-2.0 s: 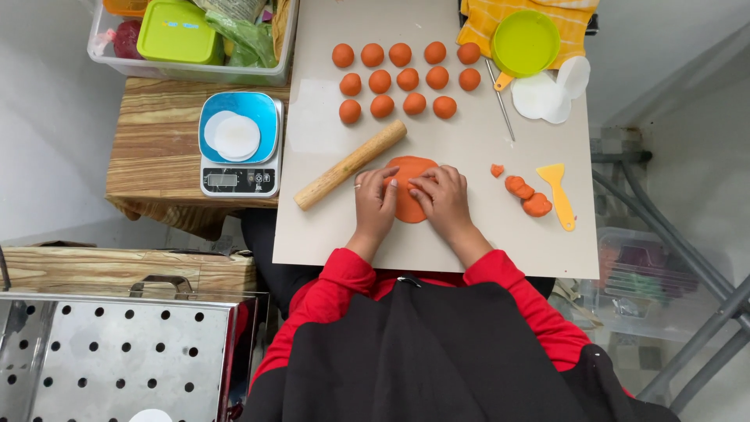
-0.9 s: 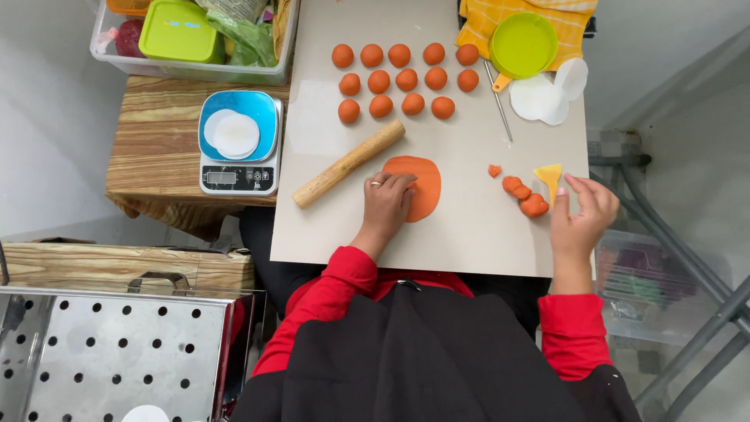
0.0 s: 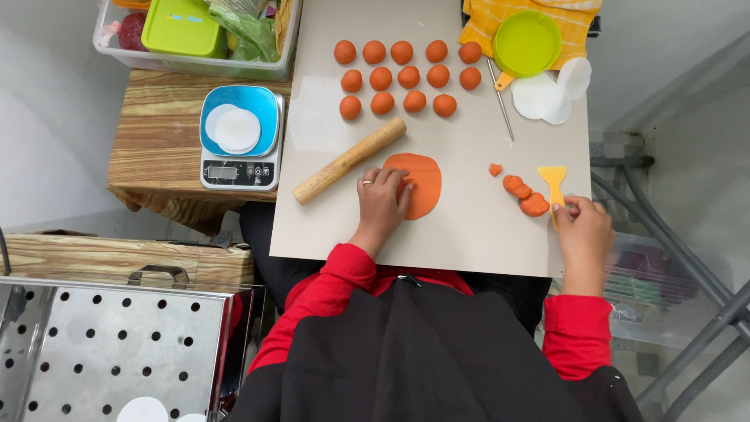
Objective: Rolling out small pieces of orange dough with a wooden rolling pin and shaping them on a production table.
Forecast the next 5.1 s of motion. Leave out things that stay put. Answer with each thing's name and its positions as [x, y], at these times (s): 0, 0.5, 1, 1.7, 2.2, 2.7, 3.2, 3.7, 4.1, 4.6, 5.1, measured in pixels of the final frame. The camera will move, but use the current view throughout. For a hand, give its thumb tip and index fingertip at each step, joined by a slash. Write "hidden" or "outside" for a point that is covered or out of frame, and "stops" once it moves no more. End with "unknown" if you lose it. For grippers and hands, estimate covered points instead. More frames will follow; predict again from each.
yellow plastic scraper: [557, 195] [560, 194] [594, 181] [474, 188] [494, 189] [485, 178] [440, 181] [430, 183] [430, 183] [472, 164] [469, 167]
left hand: [409, 185]/[408, 179] [410, 187]/[408, 179] [411, 191]/[411, 182] [418, 195]/[415, 185] [407, 187]/[412, 176] [412, 190]/[404, 178] [416, 210]/[402, 176] [416, 209]/[402, 174] [416, 209]/[402, 174] [423, 211]/[397, 170] [407, 197]/[383, 163]
right hand: [555, 208]/[566, 204] [550, 209]/[570, 212] [587, 200]/[595, 197] [477, 199]/[483, 194] [495, 185]/[504, 183] [472, 188]/[478, 187] [428, 192]/[432, 187] [419, 195]/[428, 200] [417, 191]/[425, 193] [461, 176]/[489, 150] [458, 178]/[468, 155]

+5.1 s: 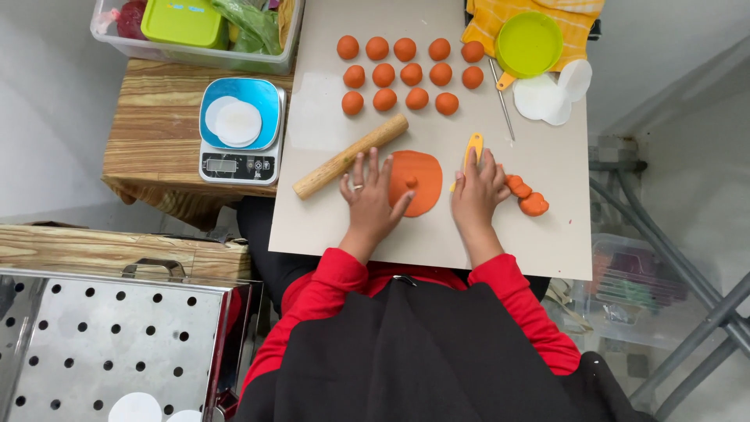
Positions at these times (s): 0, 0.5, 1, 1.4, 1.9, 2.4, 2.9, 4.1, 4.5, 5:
wooden rolling pin: [350, 156] [356, 154] [407, 163] [410, 164] [409, 152] [409, 145] [413, 141] [410, 192] [407, 188] [406, 197]
left hand: [411, 192]/[387, 158] [347, 173]/[338, 158] [383, 177]/[384, 156] [393, 164]/[384, 141] [391, 135]/[386, 102] [394, 123]/[383, 89] [399, 118]/[382, 79] [404, 204]/[391, 173] [403, 180]/[382, 151] [396, 193]/[382, 165]
right hand: [461, 175]/[472, 151] [442, 170]/[441, 151] [430, 162]/[432, 153] [431, 165]/[442, 140] [437, 139]/[439, 118] [440, 128]/[450, 91] [438, 120]/[453, 82] [423, 199]/[429, 170] [418, 167]/[425, 137] [417, 190]/[427, 158]

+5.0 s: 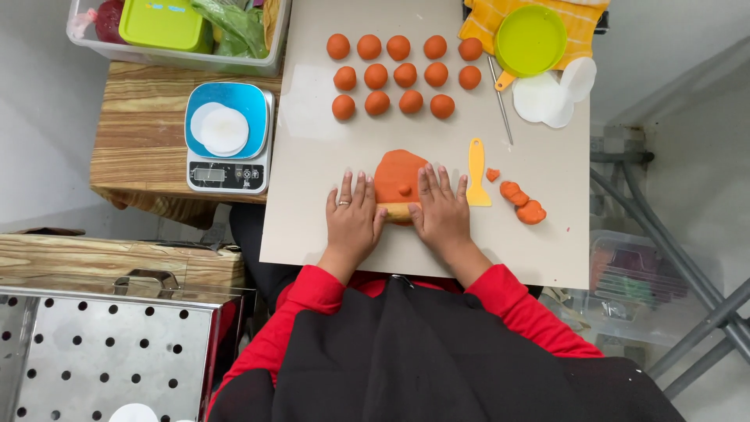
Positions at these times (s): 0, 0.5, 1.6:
wooden rolling pin: [397, 212] [399, 228] [433, 173]
left hand: [387, 210]/[372, 180] [388, 241]/[380, 214] [446, 167]/[459, 129]
right hand: [409, 205]/[420, 171] [410, 243]/[416, 211] [431, 212]/[448, 203]

